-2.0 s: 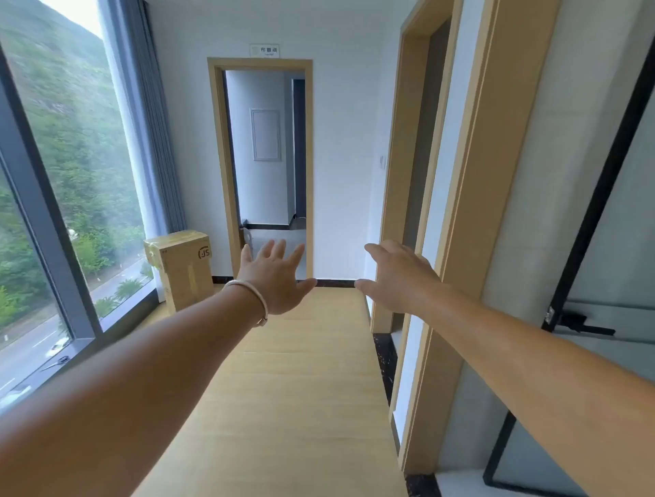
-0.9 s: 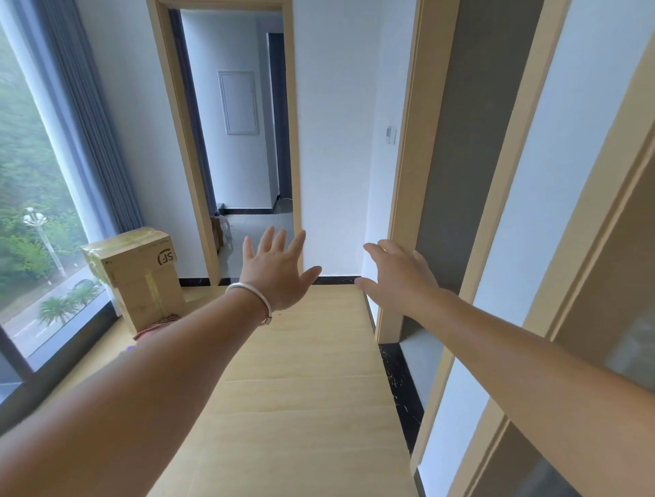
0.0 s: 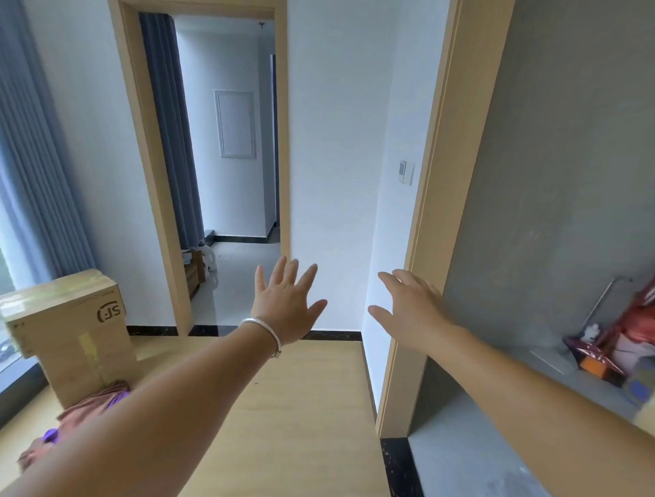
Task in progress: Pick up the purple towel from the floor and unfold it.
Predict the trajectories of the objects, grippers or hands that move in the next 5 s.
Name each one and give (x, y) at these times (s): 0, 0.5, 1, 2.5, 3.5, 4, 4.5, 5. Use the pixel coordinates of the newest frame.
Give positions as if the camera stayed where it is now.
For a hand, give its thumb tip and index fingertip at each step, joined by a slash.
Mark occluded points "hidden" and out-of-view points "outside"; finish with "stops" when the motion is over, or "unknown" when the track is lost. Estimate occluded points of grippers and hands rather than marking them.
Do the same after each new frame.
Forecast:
left hand: (324, 297)/(314, 260) (314, 238)/(307, 215) (316, 209)/(310, 193) (166, 229)/(148, 224) (146, 332)/(129, 340) (172, 378)/(159, 388) (169, 396)/(151, 401) (154, 403)/(148, 405)
right hand: (372, 303)/(380, 271) (341, 241)/(349, 223) (337, 210)/(342, 196) (182, 222)/(173, 214) (150, 321)/(136, 323) (167, 367)/(155, 375) (160, 386)/(151, 395) (154, 386)/(155, 386)

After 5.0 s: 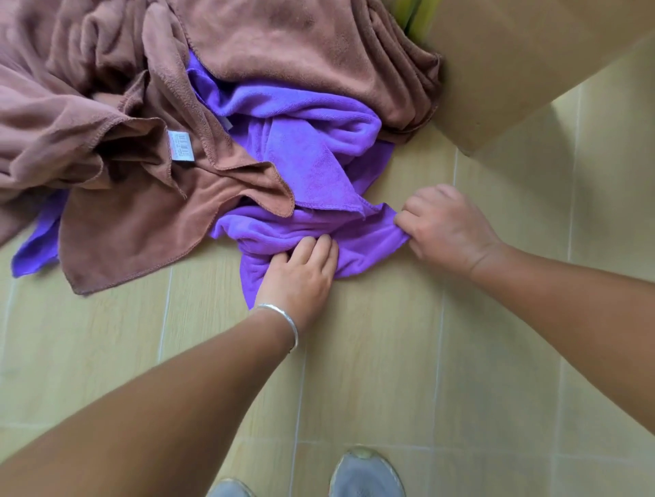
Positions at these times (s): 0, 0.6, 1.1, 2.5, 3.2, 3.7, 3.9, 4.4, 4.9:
purple towel: (322, 232) (251, 235) outside outside outside outside outside outside outside
left hand: (324, 271)/(336, 236) outside unknown
right hand: (415, 231)/(418, 230) (448, 81)/(391, 52) unknown

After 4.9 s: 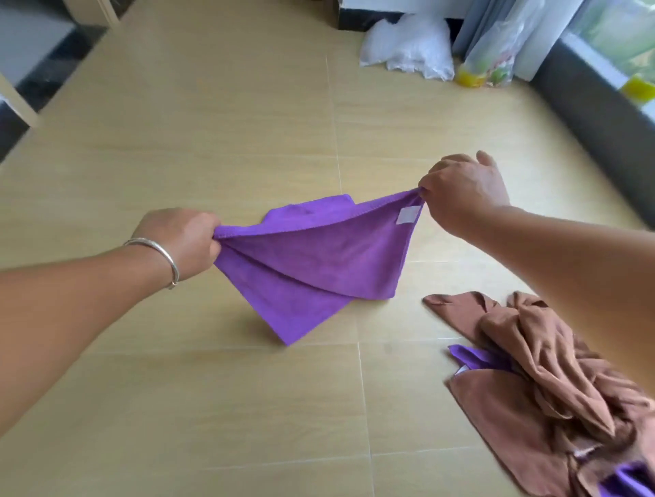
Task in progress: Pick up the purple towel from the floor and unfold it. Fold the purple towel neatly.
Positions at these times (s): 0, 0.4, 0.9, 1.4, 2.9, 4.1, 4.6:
purple towel: (317, 258) outside (180, 224) outside outside (261, 403) (249, 410)
right hand: (428, 183)/(427, 196) outside unknown

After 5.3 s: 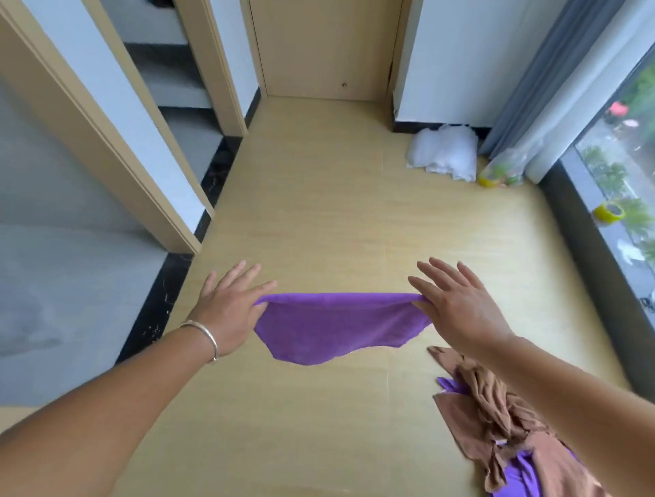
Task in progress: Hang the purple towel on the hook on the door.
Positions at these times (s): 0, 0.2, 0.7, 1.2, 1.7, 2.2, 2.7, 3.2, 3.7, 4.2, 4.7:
purple towel: (338, 324) (350, 235) hidden hidden outside outside outside outside outside outside outside
left hand: (262, 297)/(276, 278) (231, 189)/(255, 171) unknown
right hand: (417, 298)/(414, 281) (471, 188)/(458, 164) unknown

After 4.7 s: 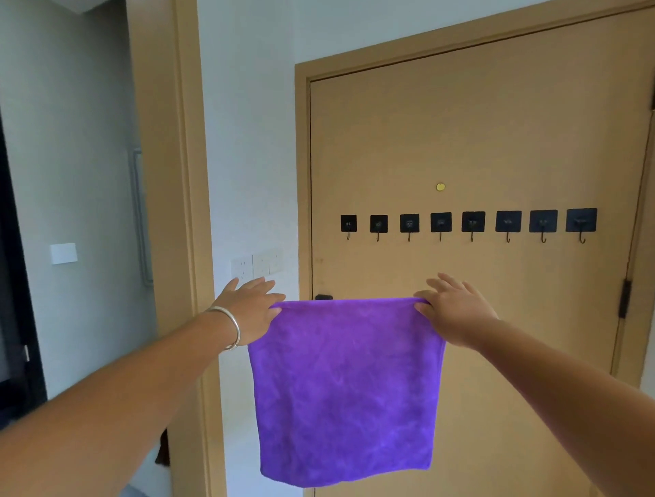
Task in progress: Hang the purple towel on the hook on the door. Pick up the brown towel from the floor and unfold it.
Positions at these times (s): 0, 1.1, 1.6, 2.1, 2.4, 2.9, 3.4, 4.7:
purple towel: (346, 387) (315, 279) (318, 260) (330, 257) (333, 274) (340, 252) (340, 252) hidden
left hand: (274, 305)/(284, 291) (300, 258)/(304, 251) (313, 241)/(322, 233) (326, 241)/(333, 232) (334, 268)/(340, 268) (351, 234)/(354, 221) (443, 251)/(448, 230) unknown
right hand: (416, 300)/(413, 293) (372, 255)/(376, 256) (375, 240)/(365, 239) (367, 240)/(366, 237) (355, 269)/(355, 263) (383, 242)/(381, 235) (476, 259)/(485, 243) unknown

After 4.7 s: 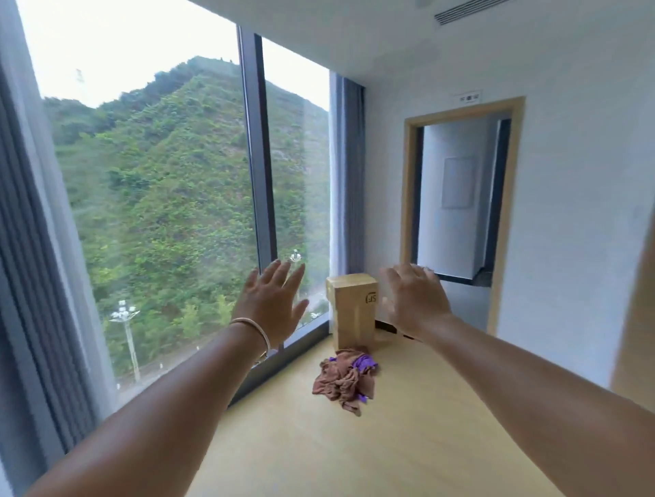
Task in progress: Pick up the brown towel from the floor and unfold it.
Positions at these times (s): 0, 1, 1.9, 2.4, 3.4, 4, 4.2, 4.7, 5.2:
left hand: (308, 296)/(302, 257) (542, 286)/(537, 262) (533, 250)/(531, 234) (550, 236)/(548, 222) (518, 226)/(517, 217) (467, 224)/(462, 217) (453, 226)/(448, 219) (406, 232)/(400, 226) (370, 247)/(362, 243)
right hand: (384, 296)/(382, 269) (601, 294)/(602, 274) (573, 256)/(576, 244) (583, 242)/(584, 232) (546, 228)/(547, 220) (486, 223)/(481, 217) (468, 224)/(463, 218) (418, 231)/(413, 225) (381, 244)/(374, 240)

